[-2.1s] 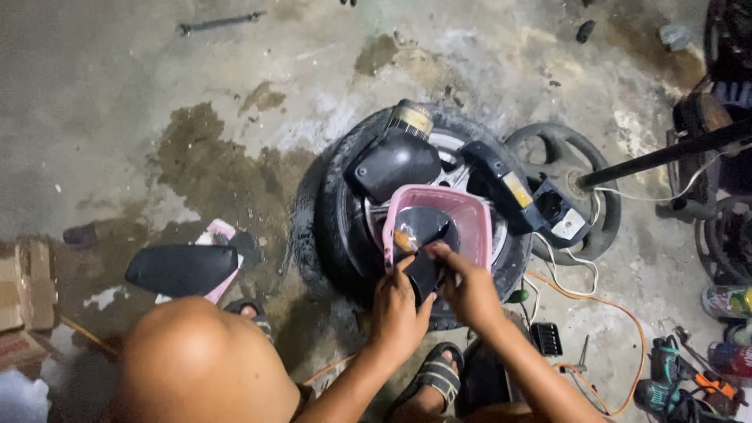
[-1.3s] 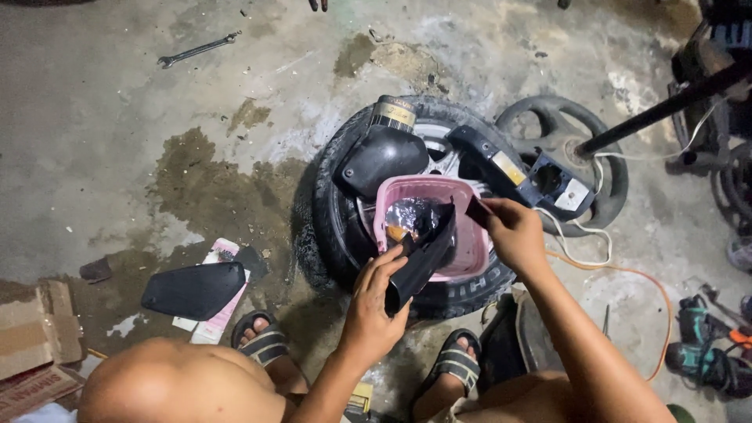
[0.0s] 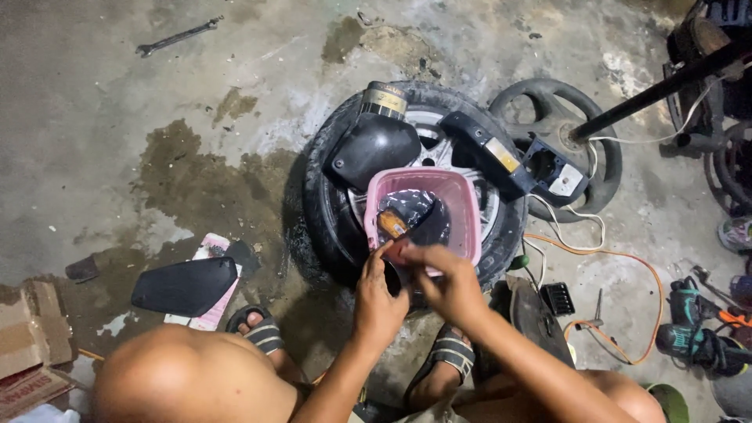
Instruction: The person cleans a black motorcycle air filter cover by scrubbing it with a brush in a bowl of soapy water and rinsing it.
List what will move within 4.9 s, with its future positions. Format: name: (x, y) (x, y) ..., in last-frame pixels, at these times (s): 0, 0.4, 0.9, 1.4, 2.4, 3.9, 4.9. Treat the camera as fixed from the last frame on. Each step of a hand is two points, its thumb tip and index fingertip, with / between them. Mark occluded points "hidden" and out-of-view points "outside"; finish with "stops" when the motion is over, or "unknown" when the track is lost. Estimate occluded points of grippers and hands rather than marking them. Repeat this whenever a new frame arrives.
small reddish-brown sandpaper piece: (397, 250) (391, 258) hidden hidden hidden (413, 260) hidden
left hand: (407, 286)/(391, 242) (421, 280)/(401, 250) (405, 274)/(392, 236) (411, 274)/(392, 242) (416, 281)/(389, 244) (409, 282)/(393, 237) (409, 282)/(391, 240)

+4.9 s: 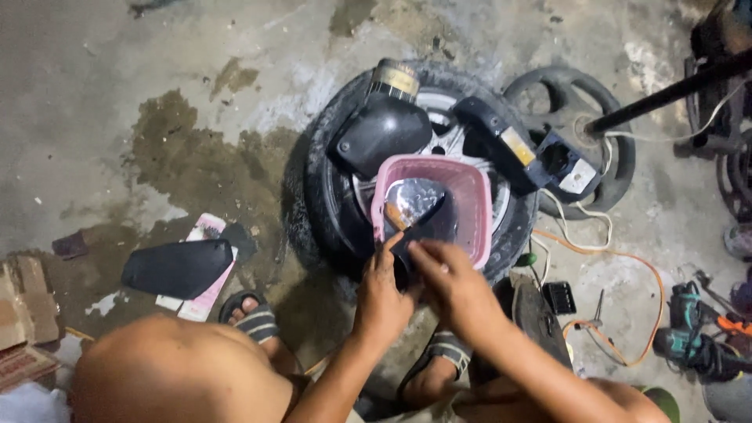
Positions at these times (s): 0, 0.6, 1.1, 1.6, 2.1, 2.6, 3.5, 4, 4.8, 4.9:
left hand: (419, 277)/(402, 232) (418, 276)/(400, 235) (413, 284)/(404, 235) (412, 275)/(405, 234) (425, 283)/(410, 229) (412, 299)/(407, 240) (404, 294)/(403, 234) stops
right hand: (427, 279)/(409, 248) (423, 277)/(410, 240) (421, 282)/(410, 245) (423, 280)/(407, 249) (436, 266)/(421, 243) (432, 289)/(415, 259) (425, 289)/(410, 255) (449, 267)/(428, 245) (420, 289)/(416, 248) (424, 282)/(419, 246)

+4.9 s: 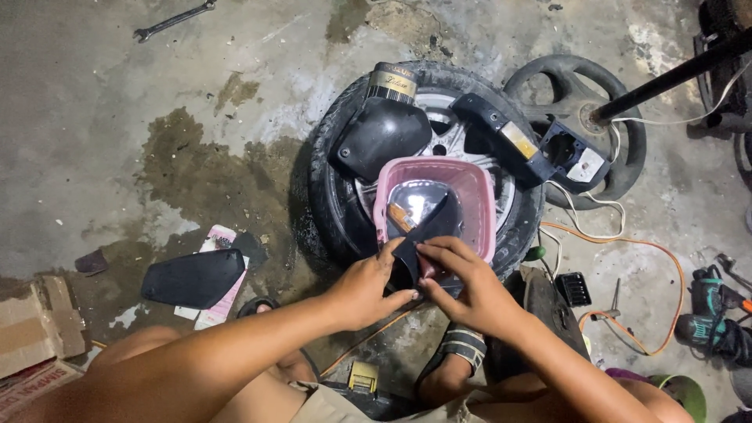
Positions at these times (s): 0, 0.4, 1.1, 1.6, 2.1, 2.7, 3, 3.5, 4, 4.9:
small reddish-brown sandpaper piece: (427, 267) (422, 275) (410, 263) (421, 250) hidden hidden hidden hidden hidden hidden
right hand: (423, 283)/(417, 249) (425, 288)/(409, 258) (421, 286)/(400, 253) (424, 263)/(415, 234) (419, 269)/(411, 235) (414, 278)/(403, 242) (422, 266)/(414, 231) (418, 271)/(412, 232) (418, 273)/(410, 235) (416, 276)/(403, 242)

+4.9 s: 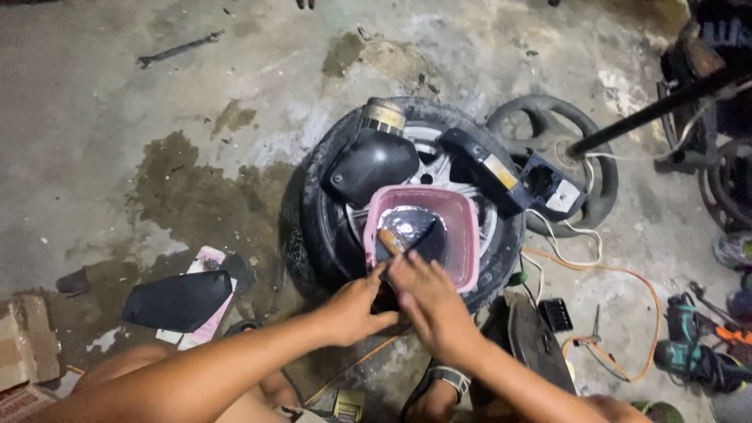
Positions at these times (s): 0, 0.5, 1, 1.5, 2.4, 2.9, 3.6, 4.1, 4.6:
black curved plastic cover: (416, 253) (409, 257) (409, 260) (408, 261) (409, 258) (412, 263) (410, 271) (409, 264) (414, 261)
left hand: (397, 317)/(385, 260) (402, 317)/(384, 259) (399, 322)/(387, 263) (403, 321)/(389, 258) (396, 317)/(396, 259) (406, 320)/(390, 260) (404, 327)/(400, 267) (403, 319)/(399, 257) (403, 322)/(394, 259)
right hand: (404, 299)/(391, 266) (405, 295)/(396, 260) (413, 289)/(398, 258) (414, 291)/(399, 258) (406, 307)/(393, 273) (399, 335)/(401, 265) (410, 323)/(414, 257) (406, 323)/(416, 254) (400, 352)/(407, 273)

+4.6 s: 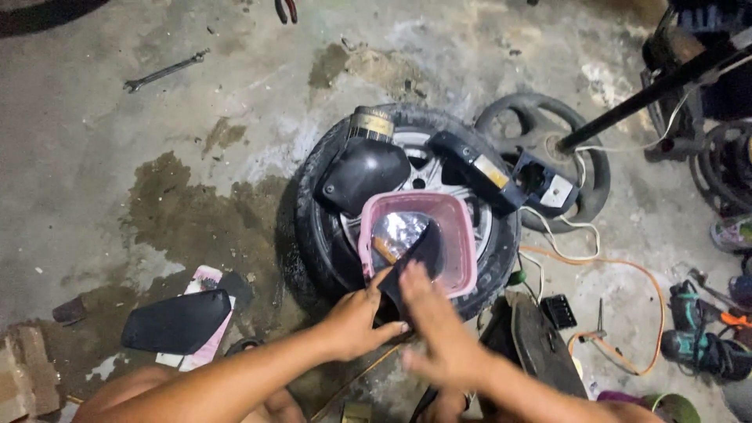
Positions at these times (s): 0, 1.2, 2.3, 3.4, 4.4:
left hand: (403, 327)/(391, 265) (404, 326)/(399, 261) (405, 327)/(398, 262) (404, 334)/(394, 264) (401, 332)/(389, 314)
right hand: (400, 359)/(404, 278) (406, 302)/(414, 250) (416, 285)/(422, 241) (396, 316)/(403, 255) (394, 358)/(377, 284)

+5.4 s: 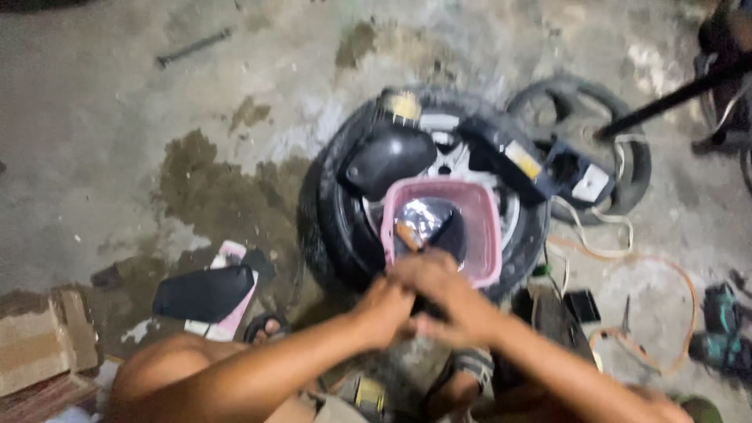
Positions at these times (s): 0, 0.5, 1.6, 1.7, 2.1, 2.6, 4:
black curved plastic cover: (435, 249) (434, 248) (439, 257) (431, 259) (434, 256) (428, 265) (413, 243)
small reddish-brown sandpaper piece: hidden hidden hidden hidden hidden (443, 233) (471, 239)
left hand: (415, 322)/(414, 290) (422, 322)/(408, 306) (420, 323)/(416, 307) (428, 313)/(410, 302) (424, 322)/(415, 305) (420, 311)/(408, 301) (372, 241)/(371, 227)
right hand: (413, 324)/(391, 274) (419, 319)/(396, 268) (416, 324)/(393, 280) (425, 282)/(407, 256) (421, 298)/(396, 277) (453, 240)/(434, 230) (471, 242)/(467, 236)

